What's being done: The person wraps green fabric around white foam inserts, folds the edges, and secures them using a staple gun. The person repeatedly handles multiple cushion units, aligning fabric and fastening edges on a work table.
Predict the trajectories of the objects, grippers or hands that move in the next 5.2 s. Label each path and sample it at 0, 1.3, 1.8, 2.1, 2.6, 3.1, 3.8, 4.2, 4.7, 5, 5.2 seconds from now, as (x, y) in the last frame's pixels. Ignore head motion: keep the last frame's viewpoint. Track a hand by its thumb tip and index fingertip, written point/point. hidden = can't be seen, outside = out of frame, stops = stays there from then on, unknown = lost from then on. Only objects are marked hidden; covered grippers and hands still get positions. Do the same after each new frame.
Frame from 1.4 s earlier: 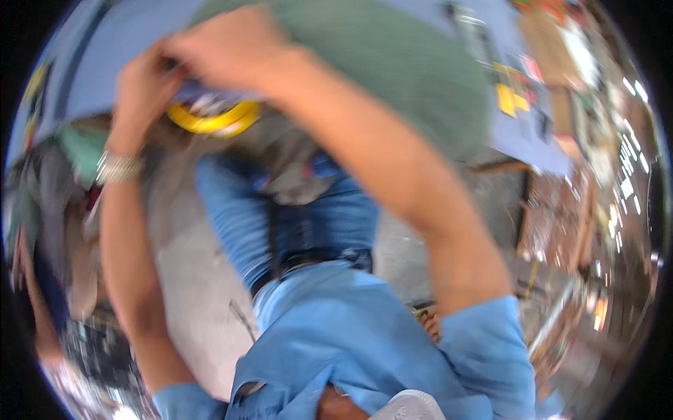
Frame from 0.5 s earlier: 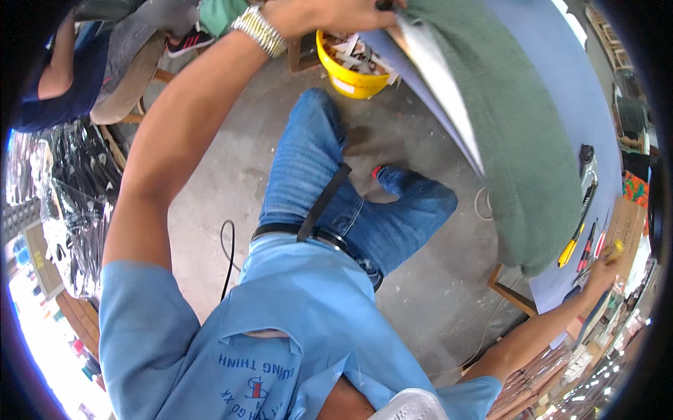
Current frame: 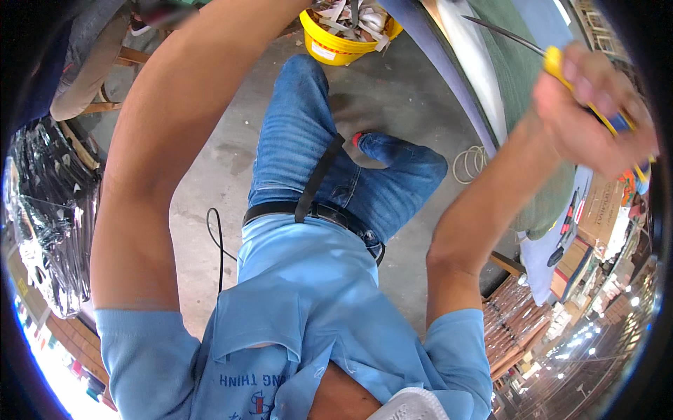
green fabric-covered cushion: (520, 94) (536, 122) (542, 121) (541, 122) (525, 127) (546, 122) (534, 123) (529, 132) (538, 103) (528, 107) (525, 107)
yellow and blue screwdriver: (578, 86) hidden hidden hidden outside outside (541, 15) (516, 25) outside outside outside

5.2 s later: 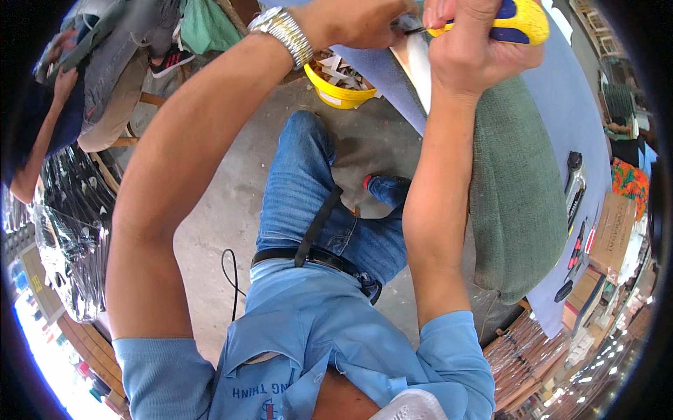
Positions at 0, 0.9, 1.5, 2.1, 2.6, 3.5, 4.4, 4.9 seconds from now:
green fabric-covered cushion: (510, 163) (520, 160) (540, 156) (532, 151) (525, 155) (469, 98) (481, 107) (536, 47)
yellow and blue screwdriver: (489, 21) (466, 13) outside outside outside (577, 214) (577, 222) (577, 222)
left hand: (395, 32)/(402, 25) (400, 22)/(403, 15) (399, 27)/(393, 19) (396, 31)/(409, 14) (409, 32)/(421, 16) (364, 107)/(346, 83) (375, 152)/(420, 111) (414, 69)/(392, 4)

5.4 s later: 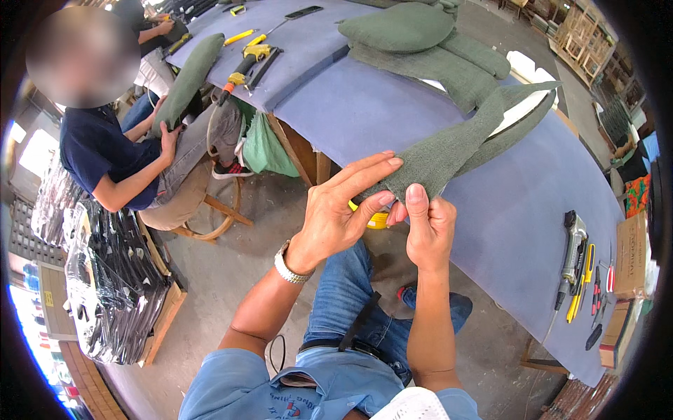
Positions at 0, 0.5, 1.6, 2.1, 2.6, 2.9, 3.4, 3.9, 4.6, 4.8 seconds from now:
green fabric-covered cushion: (457, 147) (466, 176) (468, 192) (449, 189) (614, 207) (578, 190) (589, 150) (564, 158) (561, 199) (554, 208)
left hand: (389, 199)/(390, 160) (402, 224)/(386, 164) (404, 155)/(391, 125) (369, 162)/(356, 149) (586, 76)/(576, 62) (574, 138)/(560, 129) (565, 157)/(546, 147) (545, 153)/(532, 145) (523, 238)/(507, 217) (519, 223)/(493, 216)
right hand: (412, 186)/(395, 212) (413, 212)/(399, 227) (560, 189)/(552, 186) (553, 180)/(552, 180) (626, 244)/(604, 236) (581, 208)/(553, 207) (580, 173)/(572, 167) (560, 134)/(549, 138) (563, 231)/(562, 226) (558, 241)/(559, 235)

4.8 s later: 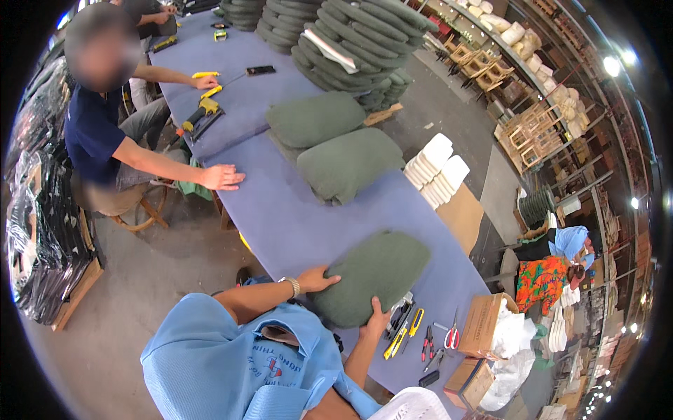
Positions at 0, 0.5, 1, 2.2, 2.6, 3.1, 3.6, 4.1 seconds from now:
green fabric-covered cushion: (370, 278) (381, 255) (415, 75) (358, 123) stops
left hand: (343, 281)/(332, 272) (361, 247)/(365, 261) (409, 84)/(402, 81) (349, 126)/(347, 132) (311, 182)/(311, 190) (266, 225)/(269, 217) (266, 174)/(270, 164) (257, 177)/(257, 162)
right hand: (376, 301)/(386, 298) (390, 309)/(403, 291) (372, 307)/(375, 300) (290, 305)/(287, 309) (297, 298)/(288, 304) (297, 294)/(289, 306) (398, 230)/(396, 234) (438, 34)/(440, 17)

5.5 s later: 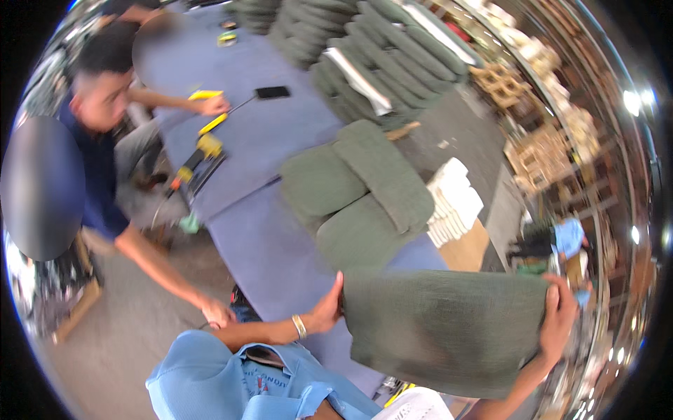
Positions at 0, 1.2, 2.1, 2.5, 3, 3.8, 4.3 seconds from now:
green fabric-covered cushion: (447, 331) (399, 307) (409, 343) (408, 321) (397, 328) (369, 346) (386, 339)
left hand: (339, 274)/(359, 285) (469, 318)/(463, 282) (434, 389)/(437, 361) (443, 360)/(462, 338) (329, 341)/(325, 322) (412, 359)/(424, 336) (425, 356)/(431, 323)
right hand: (551, 288)/(546, 282) (408, 357)/(408, 354) (469, 347)/(452, 339) (471, 295)/(449, 301) (475, 301)/(461, 300) (407, 361)/(400, 339) (417, 362)/(441, 339)

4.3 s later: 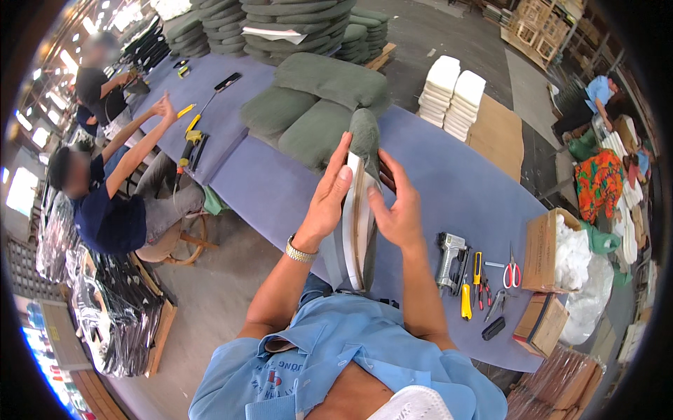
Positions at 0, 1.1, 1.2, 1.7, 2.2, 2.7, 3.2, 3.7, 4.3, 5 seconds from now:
green fabric-covered cushion: (360, 199) (415, 188) (396, 188) (362, 192) (355, 194) (353, 205) (324, 214) (325, 224) (329, 208) (370, 204)
left hand: (344, 164)/(347, 136) (385, 182)/(362, 162) (374, 185)/(350, 166) (321, 191)/(321, 165) (354, 151)/(340, 146) (385, 157)/(367, 137) (291, 179)/(300, 180) (317, 214)/(310, 191) (335, 188)/(332, 153) (350, 227)/(351, 208)
right hand: (366, 191)/(381, 153) (474, 132)/(465, 147) (451, 125)/(441, 139) (401, 117)/(404, 140) (391, 110)/(388, 131) (407, 131)/(381, 133) (335, 196)/(335, 179) (324, 197)/(323, 188) (349, 182)/(346, 172) (410, 182)/(410, 186)

